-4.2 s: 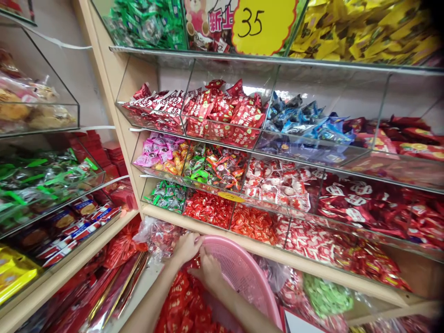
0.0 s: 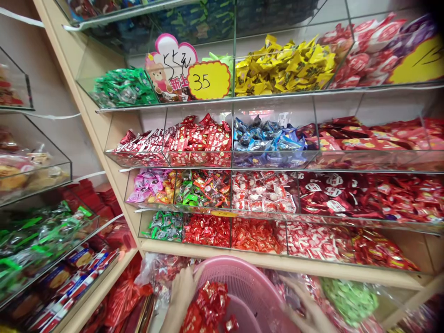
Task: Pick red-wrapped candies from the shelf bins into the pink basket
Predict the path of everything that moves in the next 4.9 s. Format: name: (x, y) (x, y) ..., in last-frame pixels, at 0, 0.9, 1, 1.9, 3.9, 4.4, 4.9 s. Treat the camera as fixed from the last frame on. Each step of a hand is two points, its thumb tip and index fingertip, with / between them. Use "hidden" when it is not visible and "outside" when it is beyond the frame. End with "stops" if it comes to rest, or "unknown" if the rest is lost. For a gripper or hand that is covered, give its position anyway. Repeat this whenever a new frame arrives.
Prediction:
pink plastic basket: (234, 305) (226, 314) (225, 313) (218, 302) stops
left hand: (202, 268)/(195, 272) (191, 281)/(185, 288) (190, 278)/(185, 287) (197, 261)/(191, 267) stops
right hand: (286, 304)/(282, 284) (262, 302)/(254, 288) (260, 298)/(252, 285) (256, 291)/(251, 280) (207, 281)/(209, 279) (209, 238)/(213, 226) (200, 241)/(214, 230)

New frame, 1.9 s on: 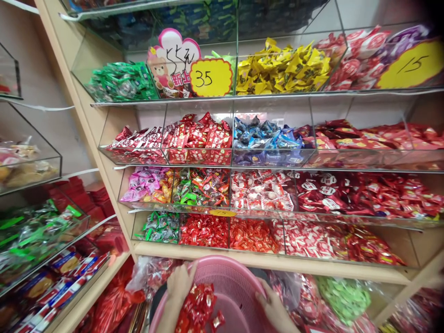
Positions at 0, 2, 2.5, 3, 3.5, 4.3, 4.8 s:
right hand: (255, 292)/(250, 281) (205, 283)/(207, 281) (207, 238)/(211, 227) (197, 242)/(211, 231) (207, 242)/(211, 229) (205, 229)/(208, 225) (196, 295)/(196, 284)

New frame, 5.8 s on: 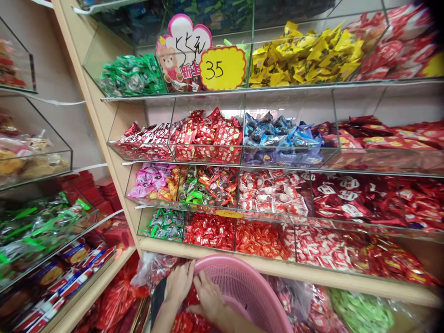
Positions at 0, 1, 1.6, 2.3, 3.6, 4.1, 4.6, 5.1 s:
left hand: (194, 262)/(192, 270) (193, 262)/(191, 269) (194, 263)/(191, 269) (194, 263)/(191, 269) (193, 263)/(191, 270) (184, 259)/(187, 271) stops
right hand: (190, 314)/(191, 281) (205, 235)/(211, 216) (207, 232)/(213, 218) (211, 237)/(211, 223) (209, 236)/(207, 230) (196, 294)/(194, 286) (193, 307)/(191, 288) (192, 314)/(190, 285)

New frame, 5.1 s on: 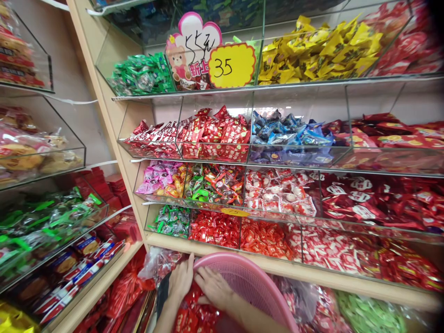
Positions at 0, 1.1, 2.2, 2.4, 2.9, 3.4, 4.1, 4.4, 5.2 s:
right hand: (197, 308)/(195, 280) (191, 306)/(195, 278) (210, 213)/(216, 207) (209, 219)/(215, 212) (216, 231)/(214, 218) (218, 239)/(219, 225) (190, 238)/(190, 233) (200, 234)/(195, 232) (188, 235)/(195, 223)

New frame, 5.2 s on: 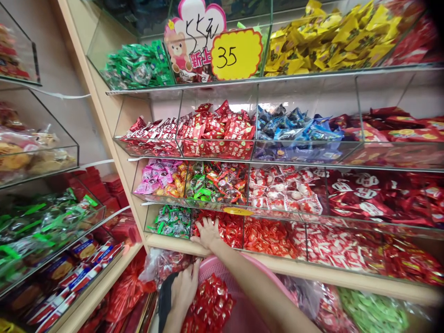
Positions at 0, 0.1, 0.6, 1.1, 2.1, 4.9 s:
right hand: (190, 236)/(197, 223) (191, 234)/(196, 224) (200, 236)/(198, 226) (203, 233)/(201, 222) (214, 211)/(212, 211) (226, 313)/(236, 307)

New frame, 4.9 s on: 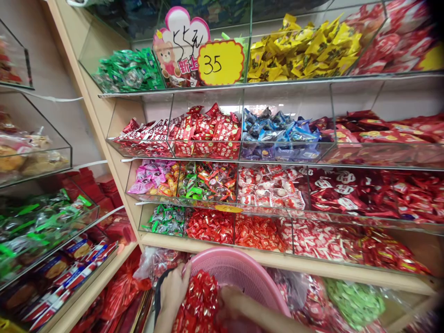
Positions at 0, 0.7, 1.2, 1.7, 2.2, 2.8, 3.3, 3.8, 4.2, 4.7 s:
right hand: (217, 305)/(225, 299) (226, 242)/(211, 229) (221, 233)/(211, 233) unknown

